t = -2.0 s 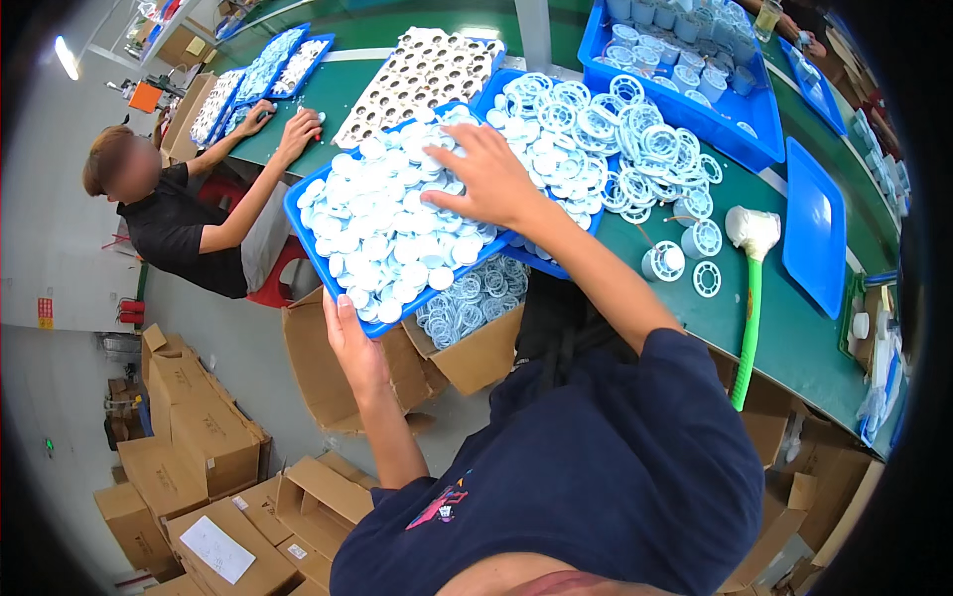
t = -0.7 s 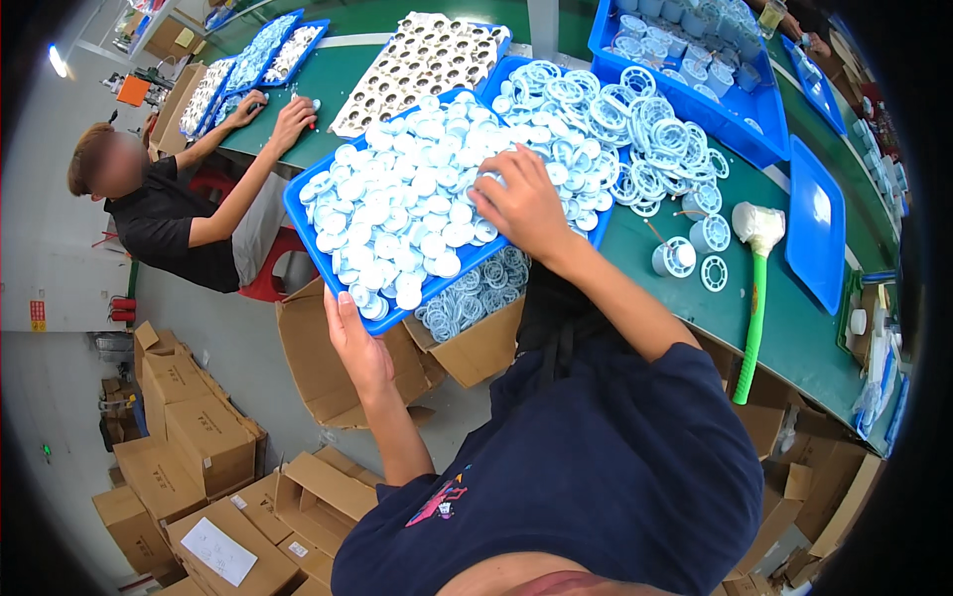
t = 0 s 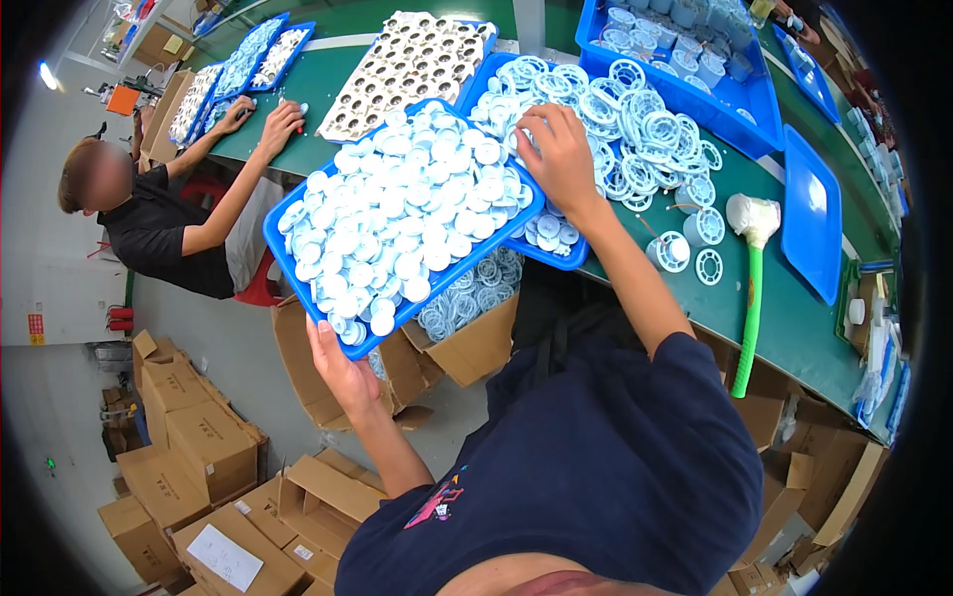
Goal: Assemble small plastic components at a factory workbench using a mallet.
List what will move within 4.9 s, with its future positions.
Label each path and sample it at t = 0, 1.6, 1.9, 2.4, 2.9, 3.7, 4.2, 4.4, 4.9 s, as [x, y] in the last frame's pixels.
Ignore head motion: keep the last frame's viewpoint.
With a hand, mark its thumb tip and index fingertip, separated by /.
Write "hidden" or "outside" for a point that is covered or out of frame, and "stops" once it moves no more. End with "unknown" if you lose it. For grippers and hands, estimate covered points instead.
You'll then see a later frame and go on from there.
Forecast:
blue tray of white discs: [402, 223] [413, 245] [418, 247] [410, 247] [412, 250] [400, 180] [317, 96] [306, 89] [303, 94]
left hand: [320, 323]/[317, 295] [320, 331]/[316, 301] [321, 330]/[319, 300] [310, 341]/[309, 311] [302, 335]/[305, 304] [281, 291]/[288, 258] [247, 196]/[250, 171] [255, 176]/[253, 157] [268, 148]/[265, 139]
right hand: [522, 136]/[522, 128] [494, 157]/[493, 142] [430, 170]/[420, 143] [499, 123]/[496, 103] [486, 145]/[484, 136] [512, 59]/[517, 45] [605, 104]/[614, 77] [615, 187]/[623, 158] [606, 246]/[606, 237]

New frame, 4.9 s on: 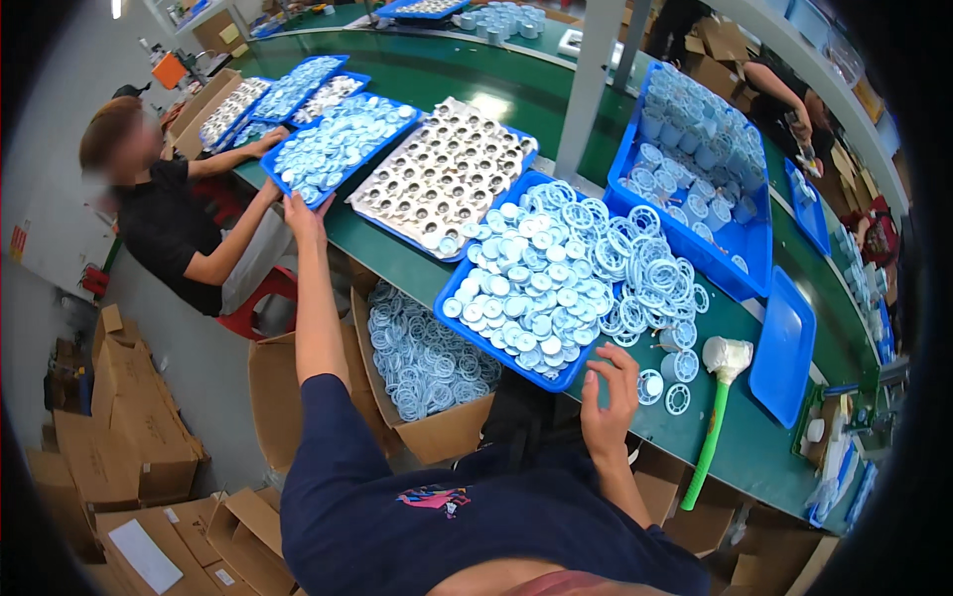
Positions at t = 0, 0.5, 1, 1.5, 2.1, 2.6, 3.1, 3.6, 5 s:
left hand: [294, 188]/[292, 177] [305, 175]/[309, 177] [432, 249]/[431, 226] [442, 259]/[431, 234] [458, 294]/[436, 268] [441, 255]/[429, 237] [483, 268]/[470, 242] [506, 270]/[497, 244] [580, 398]/[586, 369]
right hand: [591, 373]/[592, 365] [489, 228]/[495, 200] [487, 232]/[486, 217] [490, 267]/[483, 246] [470, 221]/[467, 217] [446, 235]/[455, 230] [513, 270]/[514, 258] [548, 318]/[592, 296] [645, 405]/[661, 391]

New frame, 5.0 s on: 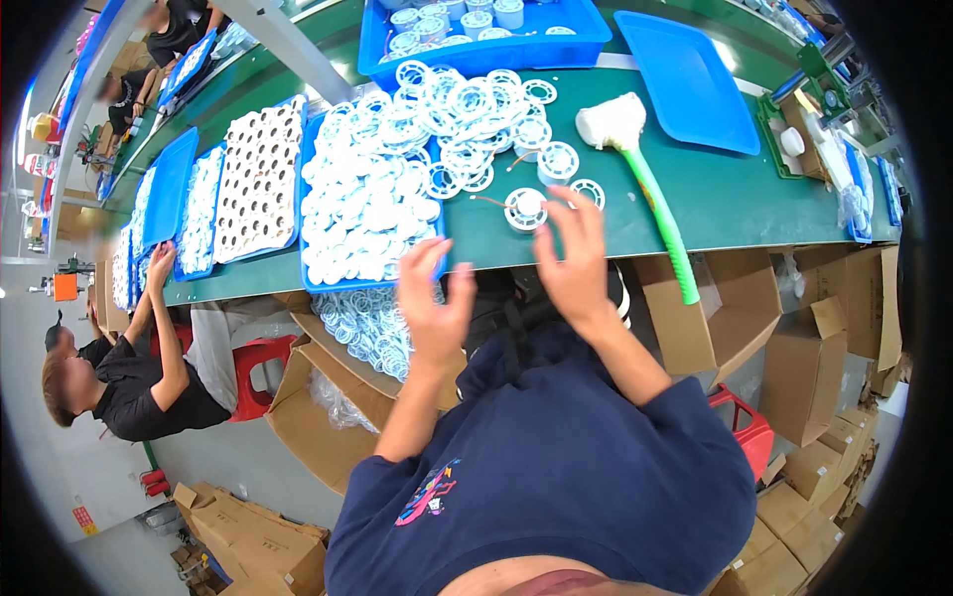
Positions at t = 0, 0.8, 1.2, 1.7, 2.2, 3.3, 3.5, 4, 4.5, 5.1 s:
green-handled mallet with white head: [631, 153] [631, 153] [631, 153] [628, 151] [706, 175] [704, 200] [704, 190] [674, 143] [696, 166] [709, 195]
pale blue cylindrical housing with wire: [524, 209] [564, 215] [566, 221] [570, 218] [600, 206] [612, 201] [614, 198] [617, 197] [621, 211] [693, 110]
pale blue slotted ring: [587, 195] [609, 191] [568, 214] [570, 214] [600, 202] [612, 197] [615, 194] [619, 193] [625, 206] [696, 107]
left hand: [466, 269]/[441, 241] [584, 232]/[545, 186] [576, 245]/[541, 201] [591, 239]/[548, 198] [610, 229]/[584, 181] [622, 225]/[598, 181] [621, 219]/[597, 177] [628, 218]/[583, 163] [638, 230]/[604, 179] [709, 148]/[687, 100]
right hand: [542, 229]/[543, 204] [607, 215]/[617, 174] [581, 243]/[565, 190] [619, 192]/[633, 148] [685, 181]/[688, 169] [680, 205]/[682, 197] [683, 196]/[686, 190] [670, 162]/[666, 143] [695, 185]/[690, 160] [733, 196]/[729, 179]

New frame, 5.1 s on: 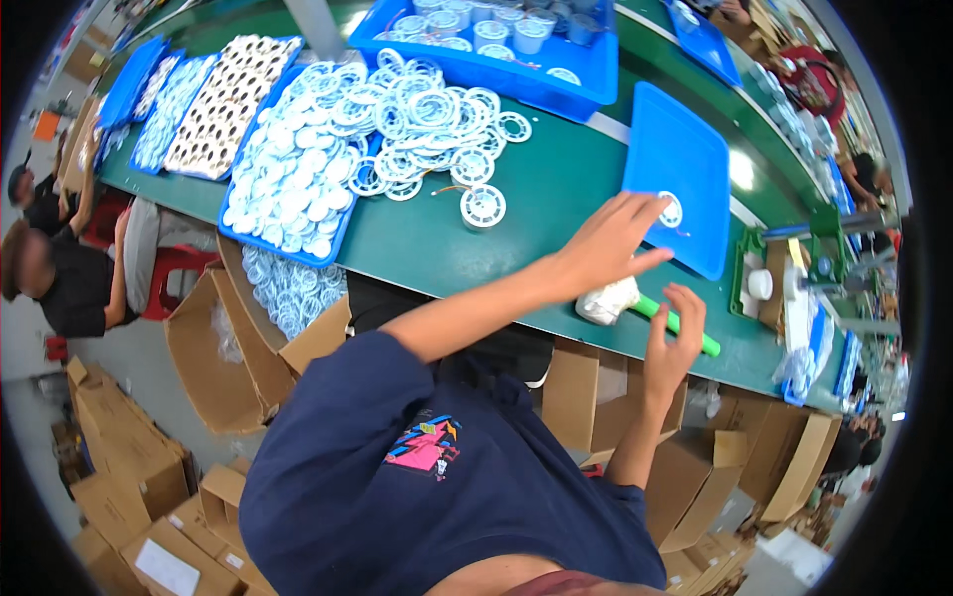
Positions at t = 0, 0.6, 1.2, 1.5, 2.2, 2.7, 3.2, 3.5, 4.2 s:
pale blue cylindrical housing with wire: [481, 207] [488, 231] [486, 239] [485, 244] [467, 256] [471, 258] [466, 260] [468, 259] [490, 254]
pale blue slotted ring: hidden hidden hidden hidden [536, 238] [469, 252] [471, 256] [471, 256] [494, 252]
small white disc: hidden [329, 193] [485, 231] [493, 239] [473, 250] [475, 253] [471, 256] [471, 256] [494, 252]
left hand: [662, 254]/[662, 198] [505, 245]/[480, 201] [503, 261]/[485, 211] [502, 264]/[485, 215] [485, 279]/[468, 228] [481, 280]/[466, 231] [486, 280]/[467, 235] [487, 284]/[465, 231] [502, 280]/[492, 230]
right hand: [665, 311]/[668, 293] [346, 218]/[339, 202] [495, 228]/[498, 221] [499, 171]/[494, 149] [534, 249]/[559, 218] [457, 274]/[489, 238] [459, 273]/[490, 240] [458, 275]/[489, 240] [645, 321]/[651, 288]

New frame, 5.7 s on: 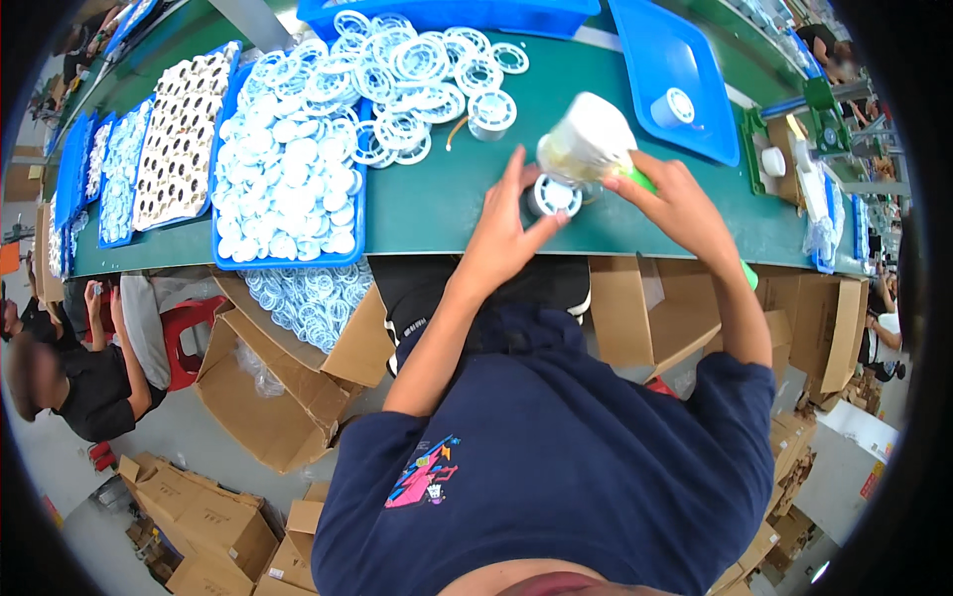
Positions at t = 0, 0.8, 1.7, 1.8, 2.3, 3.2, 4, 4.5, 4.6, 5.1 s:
pale blue cylindrical housing with wire: [554, 197] [729, 123] [708, 125] stops
pale blue cylindrical housing with wire: [490, 115] [490, 115] [532, 138] [531, 178] [531, 176] [511, 187] [511, 191] [486, 200] stops
pale blue slotted ring: [557, 195] [740, 125] [714, 123] stops
pale blue slotted ring: hidden hidden hidden hidden hidden hidden [485, 66] [511, 143] [518, 146] [485, 191]
small white disc: [557, 195] [740, 125] [714, 123] stops
small white disc: hidden hidden hidden hidden [344, 167] [530, 150] [512, 181] [486, 193] stops
left hand: [560, 215]/[521, 150] [554, 181]/[499, 131] [541, 160]/[521, 119] [535, 202]/[524, 159] [535, 212]/[525, 163] [524, 207]/[496, 164] [526, 208]/[494, 167] [503, 219]/[470, 176] stops
right hand: [611, 184]/[618, 166] [724, 120]/[743, 114] [669, 120]/[673, 104] [550, 146]/[538, 131] [354, 182]/[342, 167] [526, 169]/[533, 140] [486, 71]/[493, 52] [522, 161]/[504, 127] [528, 168]/[508, 133] [484, 220]/[496, 167]

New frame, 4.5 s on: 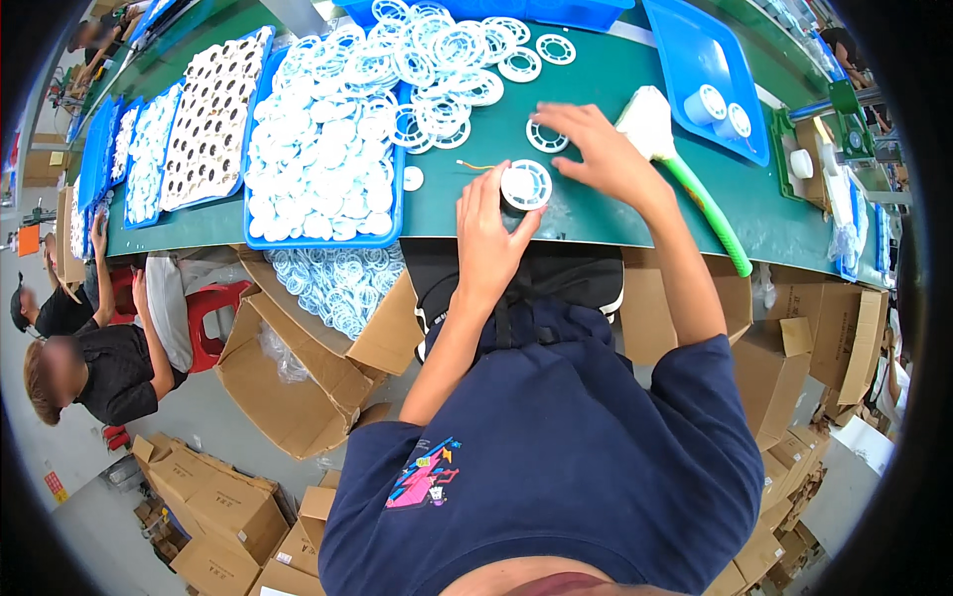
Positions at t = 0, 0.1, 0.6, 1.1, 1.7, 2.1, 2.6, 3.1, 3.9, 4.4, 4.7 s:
green-handled mallet with white head: [669, 158] [669, 158] [669, 158] [669, 158] [669, 158] [678, 159] [666, 190] [630, 170] [620, 128] [627, 122] [627, 122]
pale blue cylindrical housing with wire: [523, 189] [523, 190] [523, 187] [532, 187] [531, 186] [532, 183] [538, 179] [539, 179] [546, 181] [741, 112] [732, 108]
pale blue slotted ring: [546, 134] [553, 138] [522, 180] [537, 182] [535, 182] [536, 180] [540, 178] [540, 178] [549, 176] [745, 115] [733, 105]
small white disc: [521, 183] [522, 184] [524, 182] [537, 182] [535, 182] [536, 180] [540, 178] [540, 178] [549, 176] [745, 115] hidden
left hand: [538, 210]/[506, 165] [540, 211]/[508, 166] [541, 206]/[507, 171] [538, 206]/[512, 171] [554, 206]/[509, 165] [549, 207]/[510, 160] [539, 200]/[519, 161] [524, 186]/[499, 149] [559, 207]/[527, 166] [561, 181]/[541, 137] [531, 58]/[515, 25]
right hand: [557, 152]/[540, 118] [562, 160]/[543, 125] [520, 209]/[533, 157] [522, 204]/[548, 164] [578, 182]/[602, 150] [679, 188]/[679, 199] [658, 216]/[663, 239] [652, 202]/[666, 227] [626, 156]/[648, 145] [722, 112]/[749, 94] [723, 95]/[732, 92]

